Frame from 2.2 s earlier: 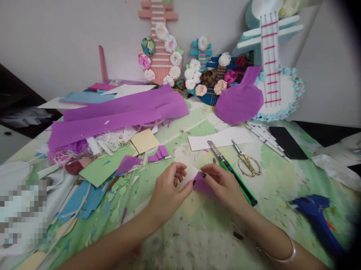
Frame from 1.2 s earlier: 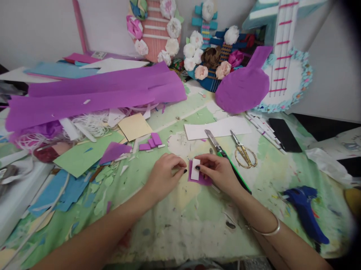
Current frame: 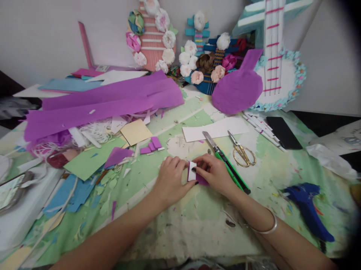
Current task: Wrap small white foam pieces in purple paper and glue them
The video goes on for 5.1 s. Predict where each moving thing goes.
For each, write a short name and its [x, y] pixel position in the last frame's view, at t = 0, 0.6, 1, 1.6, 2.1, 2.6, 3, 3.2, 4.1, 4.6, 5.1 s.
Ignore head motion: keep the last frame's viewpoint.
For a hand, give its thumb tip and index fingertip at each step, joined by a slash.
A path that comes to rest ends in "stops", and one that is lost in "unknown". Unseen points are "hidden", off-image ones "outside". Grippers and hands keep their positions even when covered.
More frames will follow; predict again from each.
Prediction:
white foam strip: [192, 172] [192, 172] [201, 162] [205, 159] [216, 210] stops
longer purple-wrapped foam piece: [156, 143] [155, 142] [167, 149] [158, 144] [177, 157] [185, 167] [185, 169] [175, 162] [175, 173] [179, 179] [169, 163]
shorter purple-wrapped foam piece: [152, 146] hidden hidden [159, 157] [183, 166] [191, 171] [193, 173] [197, 169] [197, 171] [194, 174] [196, 169]
left hand: [194, 180]/[188, 169] [158, 142]/[152, 140] [170, 147]/[171, 147] [157, 137]/[157, 140] [177, 152]/[181, 155] [187, 162]/[188, 162] [186, 164]/[191, 163] [179, 160]/[183, 160] [191, 176]/[188, 174] [188, 180]/[191, 185] [179, 166]/[176, 172]
right hand: [196, 168]/[193, 164] [196, 168]/[200, 167] [212, 159]/[214, 157] [214, 157]/[213, 150] [194, 170]/[194, 164] [188, 182]/[197, 171] [190, 182]/[192, 168] [194, 178]/[197, 165] [195, 178]/[199, 164] [191, 183]/[193, 170] [198, 174]/[192, 163]

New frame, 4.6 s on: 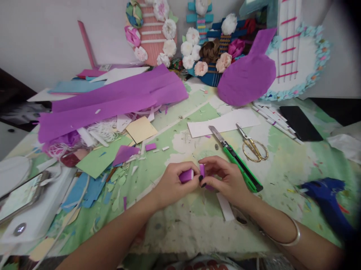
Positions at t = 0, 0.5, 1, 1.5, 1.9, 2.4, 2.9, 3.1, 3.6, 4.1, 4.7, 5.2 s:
small purple paper scrap: [210, 186] [210, 186] [210, 186] [210, 186] [210, 186] [173, 163] [183, 162] [178, 153] stops
longer purple-wrapped foam piece: [186, 176] [176, 161] [196, 183] [184, 166] [179, 160] [168, 150] [182, 150] [189, 167] [198, 168] [201, 170] [195, 177] [198, 164]
shorter purple-wrapped foam piece: [202, 171] [204, 165] [214, 160] [179, 137] [161, 124] [169, 130] stops
left hand: [196, 177]/[199, 182] [186, 163]/[183, 169] [206, 191]/[210, 194] [188, 171]/[190, 174] [185, 165]/[188, 163] [175, 151]/[177, 145] [183, 152]/[191, 156] [197, 166]/[198, 172] [191, 172]/[195, 177] [192, 170]/[197, 171] [185, 156]/[179, 168] [182, 158]/[183, 156]
right hand: [199, 180]/[200, 166] [206, 171]/[199, 160] [222, 163]/[201, 158] unknown

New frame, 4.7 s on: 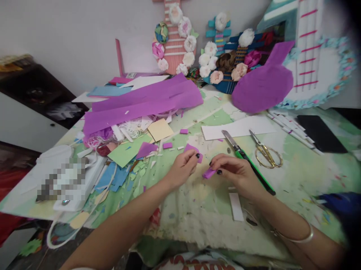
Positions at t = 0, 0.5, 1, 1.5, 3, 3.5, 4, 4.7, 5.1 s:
white foam strip: [236, 206] [236, 206] [236, 206] [236, 206] [241, 212] [212, 167] [211, 161] stops
longer purple-wrapped foam piece: [209, 173] [212, 162] [213, 163] [223, 161] [252, 153] [225, 162] [218, 163] [212, 163] [212, 164]
left hand: [200, 154]/[194, 165] [198, 156]/[198, 154] [184, 142]/[185, 152] [183, 141]/[185, 127] [233, 202]/[238, 203] [203, 163]/[216, 159] [216, 173]/[219, 155] [205, 165]/[208, 161] [205, 166]/[208, 161]
right hand: [216, 170]/[214, 172] [219, 167]/[219, 155] [220, 164]/[218, 159] [227, 158]/[224, 153] [250, 152]/[245, 138] [227, 166]/[224, 144] [220, 167]/[217, 153] [220, 163]/[214, 156] [220, 162]/[213, 158]

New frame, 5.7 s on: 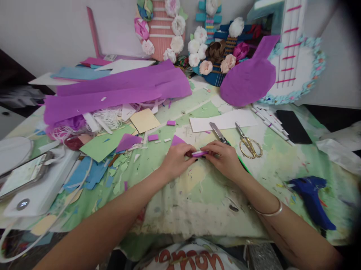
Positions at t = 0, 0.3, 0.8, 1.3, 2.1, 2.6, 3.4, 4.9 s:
white foam strip: [197, 152] [197, 153] [197, 152] [197, 152] [197, 153] [197, 152] [197, 139] [207, 147]
longer purple-wrapped foam piece: [198, 155] [198, 155] [197, 155] [198, 155] [198, 155] [197, 156] [193, 140] [200, 149]
green utility knife: [227, 144] [227, 144] [227, 144] [227, 144] [227, 144] [227, 144] [234, 148] [218, 159]
left hand: [195, 158]/[197, 155] [195, 157]/[197, 155] [194, 157]/[197, 154] [194, 156]/[197, 154] [195, 156]/[196, 154] [196, 157]/[200, 154] [196, 143]/[195, 143] [202, 157]/[201, 154]
right hand: [206, 154]/[201, 151] [206, 154]/[200, 151] [208, 152]/[200, 151] [207, 151]/[199, 151] [207, 151]/[199, 151] [207, 151]/[199, 152] [229, 145]/[231, 147] [215, 164]/[207, 160]

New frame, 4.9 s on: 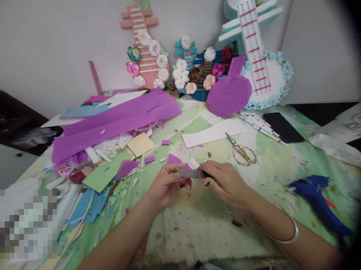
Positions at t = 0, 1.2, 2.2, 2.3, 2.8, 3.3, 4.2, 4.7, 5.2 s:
white foam strip: [193, 164] [194, 167] [193, 168] [193, 168] [191, 169] [181, 168] [194, 171] [193, 174] [191, 175]
longer purple-wrapped foam piece: [188, 167] [187, 170] [186, 181] [185, 181] [184, 180] [176, 173] [187, 173] [187, 177] [185, 178]
green utility knife: [208, 174] [208, 176] [208, 174] [208, 174] [210, 174] [215, 161] [210, 178] stops
left hand: [189, 175]/[190, 172] [189, 180]/[189, 179] [186, 180]/[187, 180] [185, 181]/[187, 180] [183, 181]/[186, 184] [177, 179]/[182, 181] [191, 183]/[193, 175] [191, 183]/[195, 185] [186, 187]/[191, 187]
right hand: [203, 180]/[199, 176] [204, 179]/[203, 182] [205, 178]/[202, 180] [205, 177]/[203, 180] [205, 176]/[204, 180] [209, 162]/[209, 169] [206, 182]/[208, 187] stops

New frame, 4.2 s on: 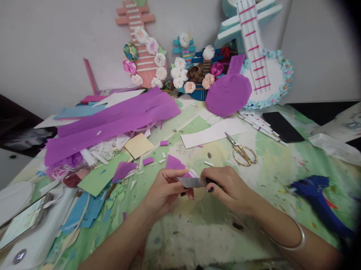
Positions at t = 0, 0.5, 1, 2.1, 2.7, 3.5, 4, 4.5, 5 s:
white foam strip: [193, 174] [193, 177] [191, 179] [197, 184] [195, 187] [198, 193] [187, 166] [191, 169] [195, 167]
longer purple-wrapped foam piece: [187, 176] [186, 180] [185, 181] [188, 186] [187, 196] [190, 195] [184, 170] [184, 168] [176, 163]
green utility knife: [210, 181] [210, 183] [210, 183] [209, 186] [210, 184] [211, 179] [220, 159] [222, 160] [236, 169]
left hand: [191, 187]/[192, 178] [191, 186]/[195, 189] [185, 191]/[191, 191] [191, 200]/[196, 199] [186, 201]/[195, 195] [190, 200]/[196, 201] [187, 174]/[190, 169] [188, 169]/[192, 170] [179, 163]/[186, 164]
right hand: [206, 186]/[208, 190] [207, 188]/[208, 192] [207, 187]/[208, 191] [206, 191]/[210, 193] [208, 189]/[211, 192] [207, 183]/[212, 187] [215, 158]/[221, 162] [210, 161]/[209, 150] [202, 169]/[199, 163]

